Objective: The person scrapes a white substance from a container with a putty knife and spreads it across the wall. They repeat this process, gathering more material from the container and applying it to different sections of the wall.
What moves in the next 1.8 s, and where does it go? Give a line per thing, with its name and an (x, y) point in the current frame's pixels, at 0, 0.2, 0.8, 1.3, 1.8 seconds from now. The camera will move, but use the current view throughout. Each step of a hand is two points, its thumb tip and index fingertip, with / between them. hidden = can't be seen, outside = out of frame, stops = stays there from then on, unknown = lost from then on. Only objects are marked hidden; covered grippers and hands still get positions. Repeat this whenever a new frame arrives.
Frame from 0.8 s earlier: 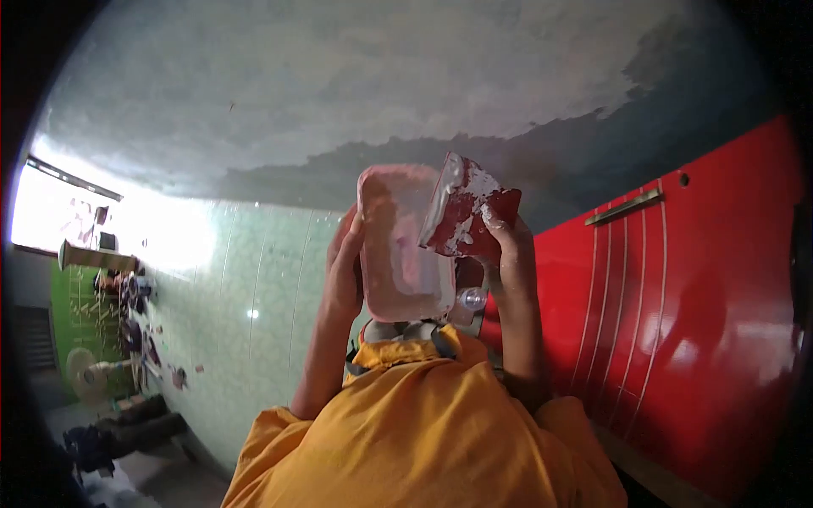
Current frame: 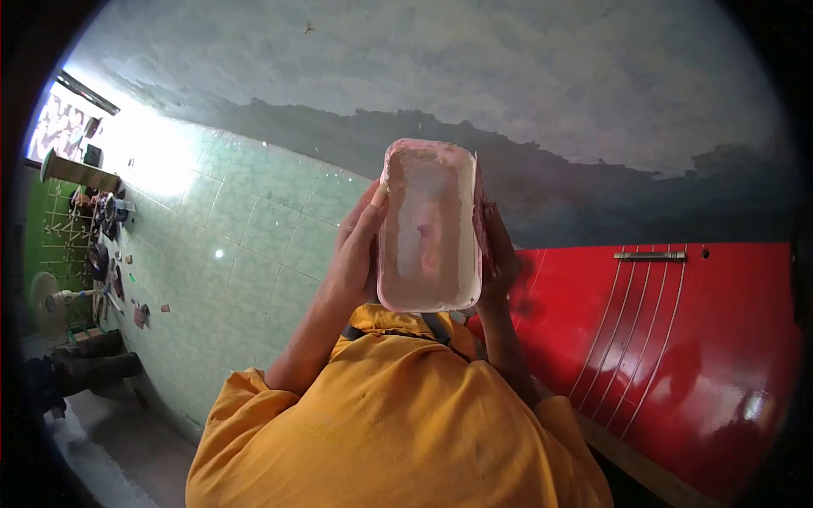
pink rectangular putty container: (429, 226) (407, 227) (373, 208) (381, 229) (364, 237)
red putty knife: (480, 210) (488, 206) (516, 196) (495, 218) (486, 245)
left hand: (376, 193)/(401, 180) (343, 189)/(371, 171) (344, 153)/(376, 142) (345, 176)/(375, 159) (391, 205)/(400, 157)
right hand: (481, 235)/(482, 208) (476, 216)/(479, 200) (522, 225)/(543, 220) (493, 237)/(499, 228) (497, 237)/(517, 211)

